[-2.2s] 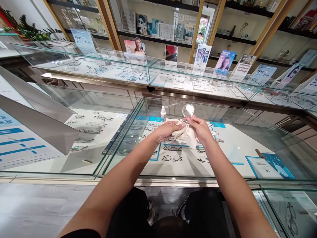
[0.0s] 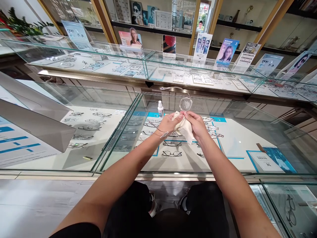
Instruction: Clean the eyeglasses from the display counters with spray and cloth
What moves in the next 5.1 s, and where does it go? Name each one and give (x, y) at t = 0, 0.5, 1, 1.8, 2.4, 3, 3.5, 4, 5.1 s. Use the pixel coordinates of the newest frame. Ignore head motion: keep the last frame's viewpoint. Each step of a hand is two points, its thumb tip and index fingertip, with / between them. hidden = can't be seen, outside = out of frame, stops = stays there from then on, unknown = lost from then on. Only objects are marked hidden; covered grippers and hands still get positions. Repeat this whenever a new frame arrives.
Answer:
clear round-frame eyeglasses: (184, 110) (183, 111) (192, 108) (189, 120) (179, 118) (181, 103) (183, 108) stops
cream cleaning cloth: (183, 126) (183, 127) (184, 123) (174, 125) (174, 130) (178, 117) (182, 122) stops
left hand: (185, 116)/(184, 119) (188, 121)/(185, 120) (182, 112)/(184, 118) (175, 110)/(179, 118) (173, 118)/(176, 125) (176, 110)/(176, 117) (183, 113)/(184, 119) (184, 119)/(187, 118) (182, 120)/(184, 120)
right hand: (184, 113)/(181, 114) (184, 113)/(183, 114) (192, 108)/(190, 110) (199, 110)/(195, 117) (183, 117)/(185, 122) (181, 106)/(180, 107) (183, 110)/(182, 111) (185, 108)/(183, 111) (186, 108)/(185, 111)

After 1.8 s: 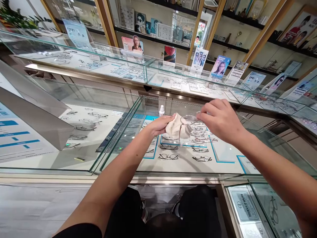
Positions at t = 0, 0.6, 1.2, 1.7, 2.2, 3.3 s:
clear round-frame eyeglasses: (192, 123) (182, 121) (184, 108) (185, 113) stops
cream cleaning cloth: (175, 128) (177, 131) (180, 120) (183, 126) stops
left hand: (178, 114)/(180, 121) (178, 121)/(179, 127) (180, 114)/(179, 121) (185, 117)/(185, 122) (186, 123)/(187, 122) (184, 123)/(185, 123)
right hand: (201, 115)/(197, 120) (187, 120)/(188, 125) (185, 111)/(183, 111) (185, 115)/(184, 116) (187, 113)/(185, 115) (189, 113)/(186, 116)

